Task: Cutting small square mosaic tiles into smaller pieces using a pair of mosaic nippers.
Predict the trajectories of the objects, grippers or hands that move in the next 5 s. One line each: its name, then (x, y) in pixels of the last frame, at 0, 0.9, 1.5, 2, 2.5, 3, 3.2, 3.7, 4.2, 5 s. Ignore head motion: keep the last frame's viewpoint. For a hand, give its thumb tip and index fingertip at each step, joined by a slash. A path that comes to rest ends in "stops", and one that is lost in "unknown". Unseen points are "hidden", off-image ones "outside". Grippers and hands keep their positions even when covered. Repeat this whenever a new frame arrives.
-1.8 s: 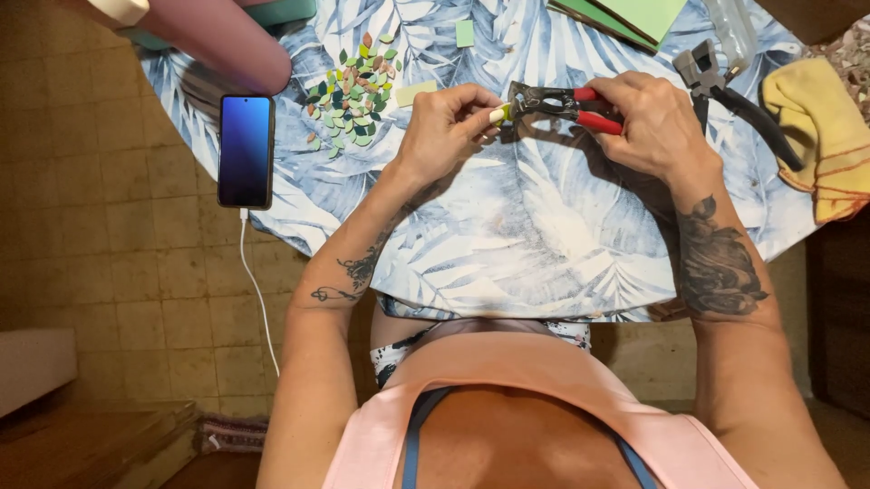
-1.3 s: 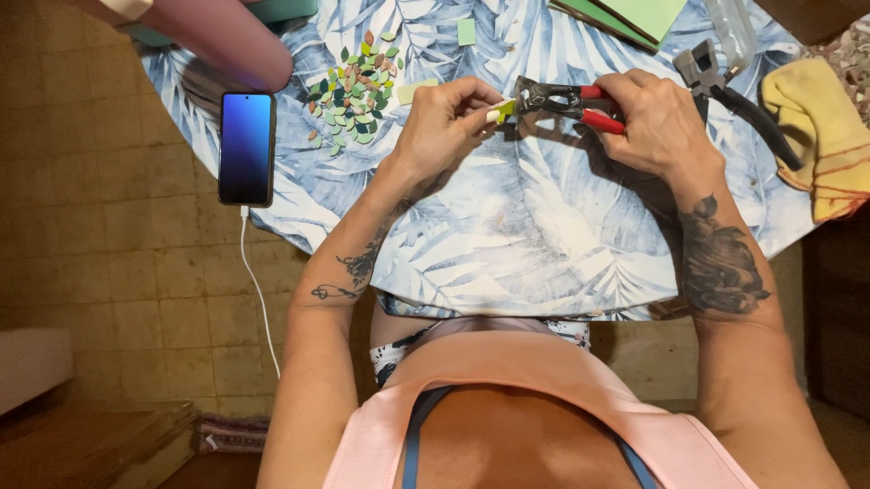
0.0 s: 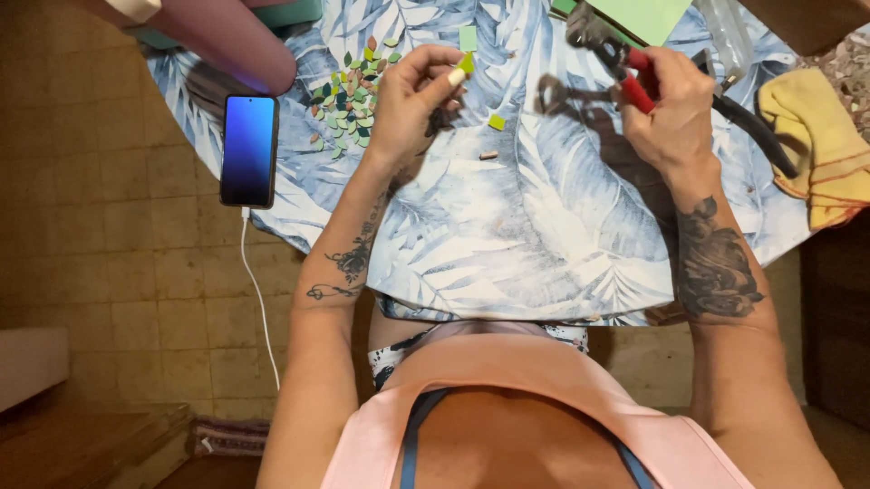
red-handled mosaic nippers: (618, 57) (729, 107) outside (462, 133) (493, 76) (589, 35) (607, 28) (604, 53) (591, 70) (584, 77)
black-handled pliers: (730, 109) (725, 71) (696, 36) (671, 5) stops
lime green tile piece: (466, 64) (472, 66) (459, 53) (428, 37) (398, 22) (462, 155) stops
mint green tile piece: (468, 37) (468, 37) (468, 37) (468, 37) (468, 37) (468, 37) (465, 27) (512, 45) (524, 65) (523, 67)
left hand: (457, 76)/(465, 66) (462, 79)/(466, 69) (439, 66)/(445, 55) (329, 19)/(328, 6) (380, 37)/(378, 18) (458, 56)/(441, 45) (455, 38)/(450, 10) (495, 44)/(508, 28) (515, 60)/(523, 45) (514, 71)/(522, 54)
right hand: (628, 86)/(635, 62) (720, 131)/(742, 122) (664, 4)/outside (477, 174)/(486, 113) (513, 104)/(519, 79) (578, 65)/(596, 49) (597, 63)/(614, 51) (610, 86)/(610, 61) (615, 98)/(613, 63) (606, 106)/(606, 69)

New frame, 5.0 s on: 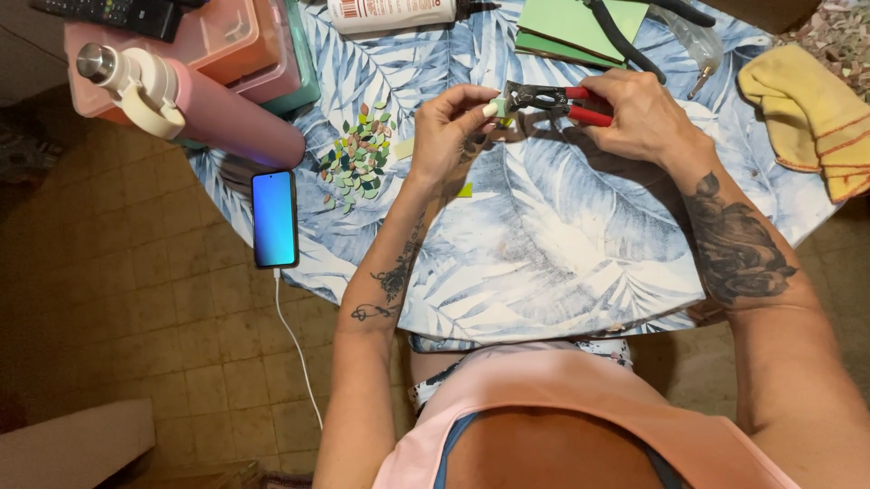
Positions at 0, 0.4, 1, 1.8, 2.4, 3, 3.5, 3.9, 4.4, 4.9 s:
red-handled mosaic nippers: (560, 102) (560, 104) (562, 89) (573, 83) (565, 85) (550, 98) (549, 113) (546, 116) (547, 116) (555, 112)
mint green tile piece: (499, 106) (500, 107) (489, 111) (465, 137) (465, 137) hidden hidden hidden hidden hidden
pale cream rectangular tile: (404, 148) (404, 148) (404, 148) (404, 148) (411, 152) (469, 111) (477, 124) stops
left hand: (490, 112)/(494, 96) (494, 114)/(497, 99) (463, 87)/(502, 89) (389, 110)/(387, 87) (393, 154)/(394, 145) (465, 118)/(459, 90) (475, 123)/(474, 110) (474, 123)/(473, 110) (479, 127)/(476, 115) (466, 124)/(470, 112)
right hand: (587, 124)/(579, 91) (591, 124)/(583, 98) (592, 101)/(593, 85) (601, 100)/(592, 77) (596, 105)/(585, 80) (575, 116)/(573, 94) (570, 133)/(571, 104) (570, 136)/(568, 107) (571, 133)/(571, 107) (594, 118)/(595, 107)

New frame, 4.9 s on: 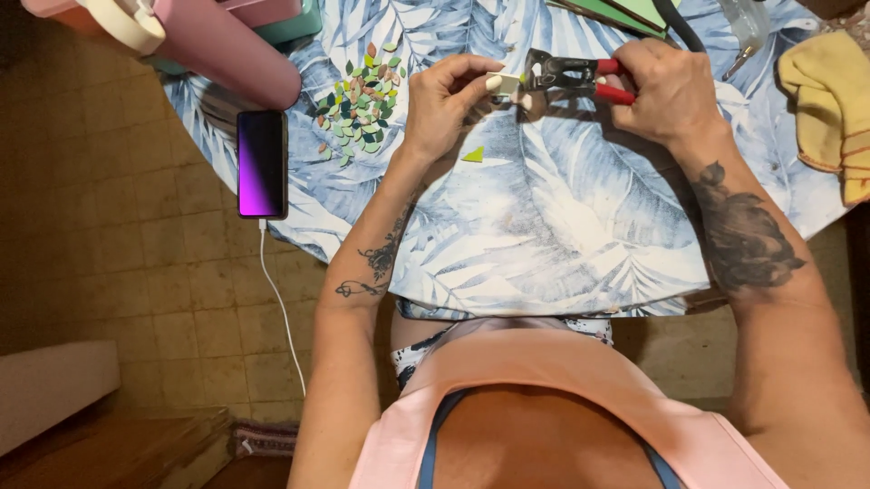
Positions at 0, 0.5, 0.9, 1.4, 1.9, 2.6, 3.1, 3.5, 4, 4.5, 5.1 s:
pale cream rectangular tile: (503, 84) (503, 85) (504, 87) (507, 87) (504, 82) (498, 67) (506, 74) (506, 74) (509, 73) (491, 89) hidden
left hand: (492, 77)/(498, 65) (494, 79)/(500, 70) (498, 82)/(502, 75) (500, 81)/(504, 75) (493, 85)/(498, 62) (487, 82)/(492, 62) (494, 88)/(503, 65) (503, 85)/(505, 66) (496, 81)/(504, 57) (466, 61)/(509, 59) (467, 80)/(470, 59)
right hand: (626, 88)/(629, 76) (599, 103)/(593, 66) (598, 106)/(591, 66) (603, 104)/(598, 71) (602, 91)/(602, 52) (599, 94)/(598, 50) (596, 98)/(593, 55) (589, 100)/(588, 63) (599, 101)/(593, 75) (605, 91)/(603, 69) (608, 78)/(606, 59)

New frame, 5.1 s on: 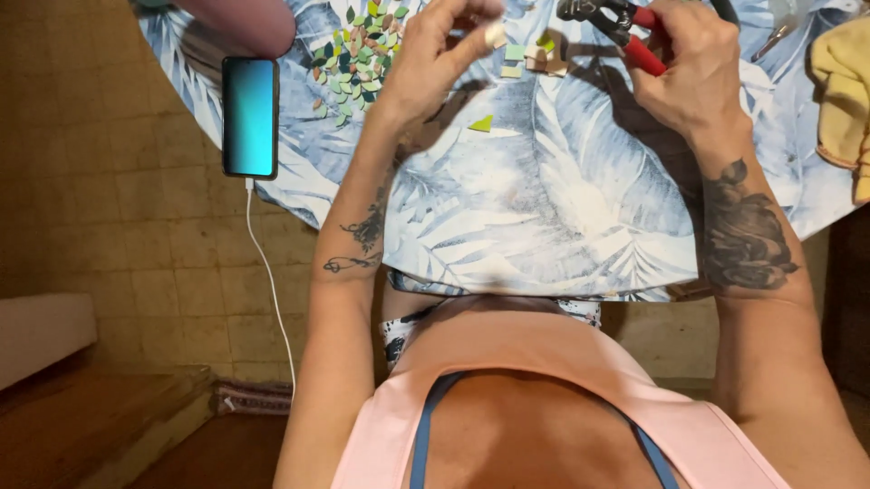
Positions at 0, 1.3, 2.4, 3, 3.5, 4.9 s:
red-handled mosaic nippers: (621, 24) (609, 40) (586, 67) (591, 12) (595, 37) (589, 78)
lime green tile piece: (481, 125) (511, 55) (508, 56) (516, 81) (517, 28) (526, 64)
left hand: (497, 35)/(500, 11) (520, 64)/(521, 56) (496, 43)/(503, 43) (514, 71)/(518, 72) (508, 21)/(520, 13) (512, 54)/(512, 60)
right hand: (643, 47)/(645, 24) (625, 65)/(627, 33) (608, 93)/(602, 51) (577, 51)/(554, 61) (584, 69)/(589, 69) (611, 104)/(604, 84)

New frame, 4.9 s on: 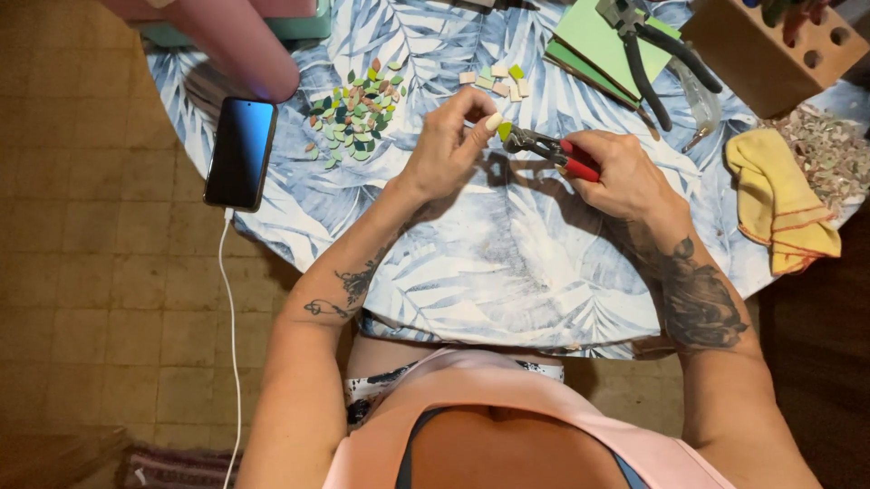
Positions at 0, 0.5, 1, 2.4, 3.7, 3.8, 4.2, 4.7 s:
red-handled mosaic nippers: (555, 149) (549, 157) (550, 158) (562, 114) (543, 145) stops
lime green tile piece: (504, 130) (497, 145) (497, 148) (490, 124) (489, 128) stops
left hand: (495, 119)/(493, 126) (496, 134)/(485, 150) (497, 136)/(486, 150) (482, 116)/(479, 137) (484, 117)/(481, 133) (484, 118)/(478, 133) (483, 119)/(480, 136) (481, 121)/(479, 140)
right hand: (574, 172)/(567, 156) (572, 178)/(563, 162) (574, 179)/(563, 164) (559, 149)/(577, 162) (558, 171)/(557, 131) (560, 172)/(558, 132) (556, 172)/(555, 135) (562, 168)/(557, 140)

